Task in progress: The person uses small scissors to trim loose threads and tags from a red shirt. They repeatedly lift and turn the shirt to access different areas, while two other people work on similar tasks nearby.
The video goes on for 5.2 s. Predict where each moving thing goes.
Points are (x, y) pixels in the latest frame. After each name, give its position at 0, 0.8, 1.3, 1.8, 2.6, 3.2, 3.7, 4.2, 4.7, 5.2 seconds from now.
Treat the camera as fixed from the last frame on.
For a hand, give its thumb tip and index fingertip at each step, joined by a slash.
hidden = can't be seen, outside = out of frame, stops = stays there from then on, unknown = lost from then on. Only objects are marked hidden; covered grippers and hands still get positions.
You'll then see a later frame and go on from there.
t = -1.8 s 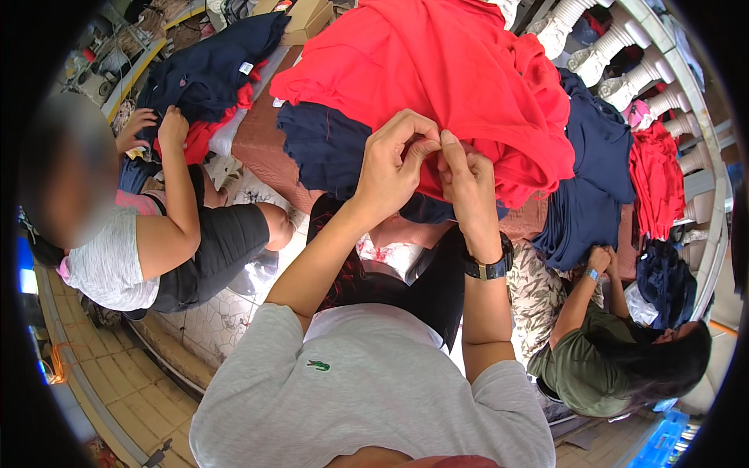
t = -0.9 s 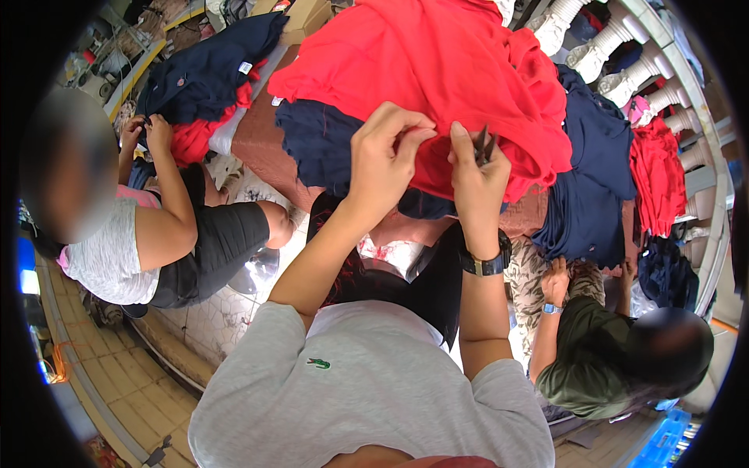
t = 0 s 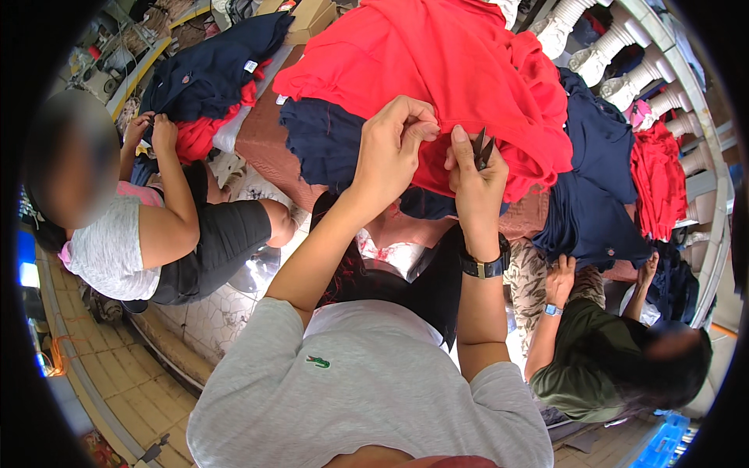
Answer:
small black thread scissors: (482, 151) (479, 147) (477, 145) (477, 151) (474, 152) (433, 141) (459, 141) (485, 142) (467, 131) (461, 89)
left hand: (430, 125)/(429, 122) (428, 130)/(429, 132) (435, 132)/(423, 133) (427, 121)/(425, 124) (425, 125)/(419, 127) (421, 130)/(421, 131) (419, 129)/(418, 134) (435, 150)/(421, 120) (398, 100)/(402, 90) (391, 92)/(387, 90)
right hand: (457, 132)/(449, 154) (445, 129)/(435, 166) (454, 126)/(447, 153) (455, 131)/(451, 154) (452, 131)/(448, 154) (443, 141)/(432, 166) (434, 127)/(434, 160) (454, 121)/(444, 138) (439, 110)/(439, 86) (423, 83)/(417, 78)

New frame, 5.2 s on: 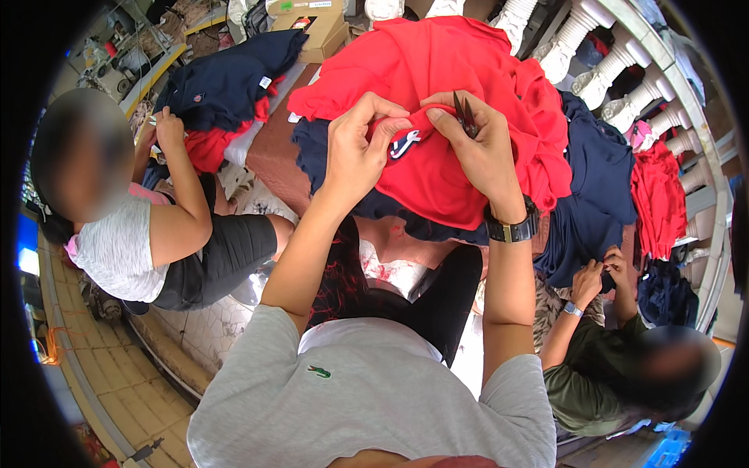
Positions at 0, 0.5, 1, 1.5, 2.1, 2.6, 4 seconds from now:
small black thread scissors: (467, 118) (472, 123) (449, 133) (426, 143) (418, 138) (415, 137) (528, 202)
left hand: (402, 118)/(398, 116) (409, 122)/(408, 124) (395, 114)/(396, 117) (401, 130)/(402, 129) (401, 132)/(400, 135) (404, 137)/(403, 141) (413, 147)/(396, 120)
right hand: (432, 111)/(426, 107) (439, 108)/(441, 113) (430, 147)/(428, 163) (438, 139)/(415, 155) (426, 135)/(413, 158) (422, 135)/(412, 163) (501, 164)/(516, 168)

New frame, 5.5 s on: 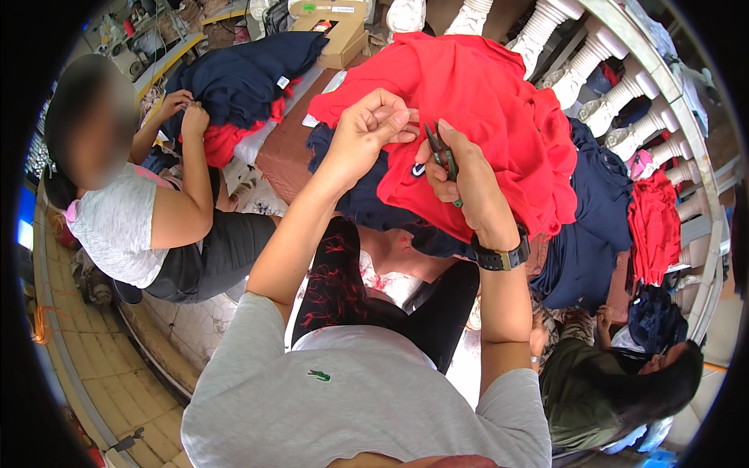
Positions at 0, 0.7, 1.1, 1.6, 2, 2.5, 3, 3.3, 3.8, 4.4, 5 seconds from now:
red shirt: (462, 115) (459, 113) (459, 111) (463, 113) (454, 118) (447, 127) (492, 132) (504, 131) (497, 155) (487, 156) (478, 121)
small black thread scissors: (445, 158) (440, 156) (429, 149) (434, 147) (484, 179) (497, 257) (494, 241) (492, 231) (465, 250) (614, 160) hidden
left hand: (405, 112)/(407, 111) (396, 116)/(401, 120) (396, 114)/(396, 122) (402, 132)/(401, 133) (379, 208)/(390, 198) (305, 56)/(305, 50) (478, 115)/(478, 89) (351, 31)/(359, 31) (453, 159)/(458, 145) (396, 152)/(400, 107) (361, 179)/(347, 171)
right hand: (447, 120)/(421, 159) (441, 128)/(420, 158) (429, 121)/(413, 155) (425, 121)/(423, 149) (489, 142)/(467, 179) (456, 241)/(469, 241) (540, 161)/(557, 155) (481, 214)/(486, 193) (455, 238)/(456, 221) (599, 132)/(595, 126) (677, 48)/(663, 25)

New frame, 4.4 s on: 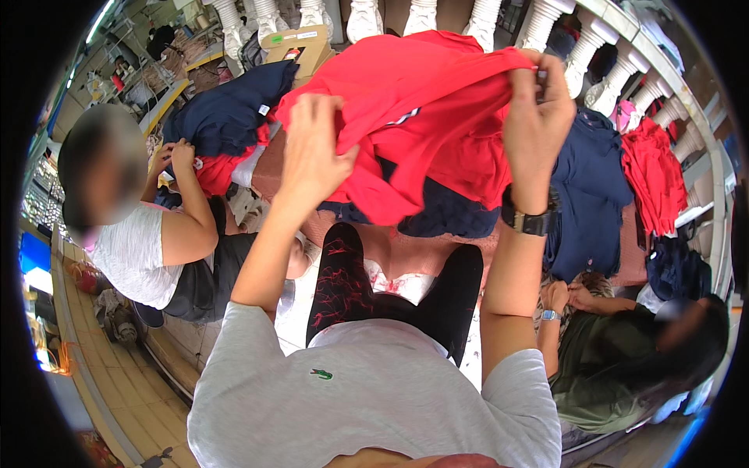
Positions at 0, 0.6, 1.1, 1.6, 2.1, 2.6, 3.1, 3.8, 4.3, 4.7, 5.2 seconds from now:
red shirt: (415, 117) (399, 90) (307, 35) (408, 21) (408, 133) (415, 141) (414, 132) (408, 125) (401, 120) stops
small black thread scissors: (541, 84) hidden hidden hidden hidden (539, 235) (492, 203) (435, 183) (436, 190) (434, 176) (449, 184)
left hand: (352, 140)/(344, 101) (338, 175)/(326, 172) (131, 65)/(133, 42) unknown
right hand: (514, 62)/(511, 60) outside unknown

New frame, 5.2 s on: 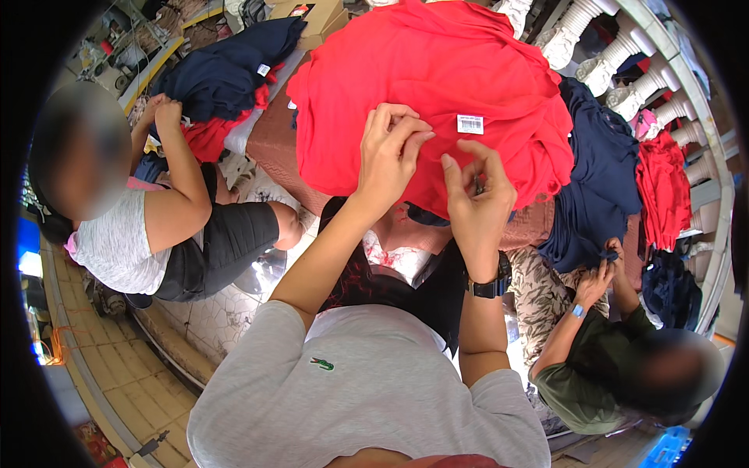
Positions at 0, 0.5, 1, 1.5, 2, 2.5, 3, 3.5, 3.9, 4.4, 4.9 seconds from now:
small black thread scissors: (479, 183) (498, 181) (447, 221) (419, 175) (421, 175) (421, 178) (426, 173) (468, 204) (447, 196) (526, 162) (526, 180)
left hand: (425, 135)/(422, 127) (409, 144)/(396, 131) (406, 136)/(399, 136) (399, 142)/(400, 146) (409, 154)/(409, 157) (407, 155)/(407, 159) (408, 157)/(407, 161) (376, 145)/(384, 146) (410, 159)/(412, 155) (431, 137)/(439, 142) (433, 127)/(446, 137)
right hand: (451, 164)/(461, 150) (472, 164)/(483, 148) (421, 213)/(430, 208) (428, 149)/(406, 185) (428, 145)/(410, 178) (430, 151)/(412, 186) (426, 140)/(417, 176) (432, 194)/(445, 194) (431, 182)/(444, 163) (484, 149)/(496, 136) (493, 158)/(493, 167)

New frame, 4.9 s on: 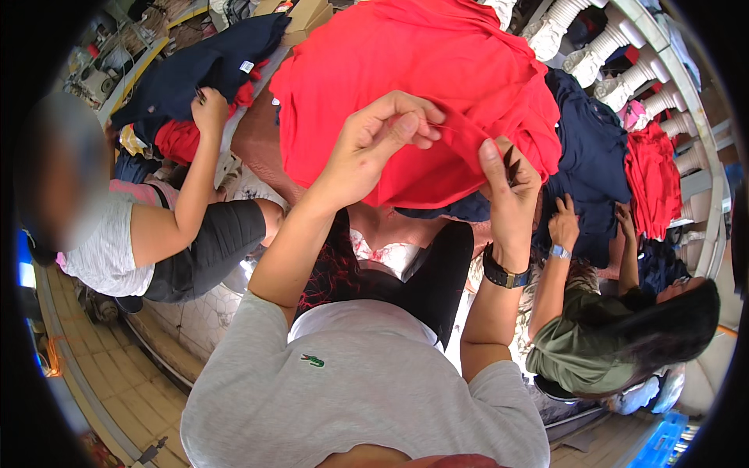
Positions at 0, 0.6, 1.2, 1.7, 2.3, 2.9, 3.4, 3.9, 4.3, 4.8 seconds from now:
red shirt: (419, 99) (429, 108) (432, 109) (432, 112) (428, 111) (430, 118) (412, 103) (390, 101) (397, 108) (410, 109)
small black thread scissors: (511, 168) (522, 181) (544, 217) (483, 197) (511, 199) (507, 228) (584, 123) (521, 63) (476, 32) (488, 154)
left hand: (415, 117)/(428, 127) (450, 120)/(456, 123) (477, 151)/(478, 153) (477, 175)/(475, 176) (447, 203)/(453, 177) (353, 121)/(363, 105) (323, 94)/(326, 77) (322, 30)/(329, 6) (301, 38)/(303, 24) (412, 198)/(409, 179)
right hand: (478, 147)/(478, 156) (498, 158)/(494, 157) (530, 190)/(506, 176) (499, 176)/(470, 194) (490, 191)/(489, 198) (487, 201)/(499, 204) (547, 88)/(552, 86) (385, 56)/(408, 30) (464, 35)/(472, 14) (462, 138)/(471, 133)

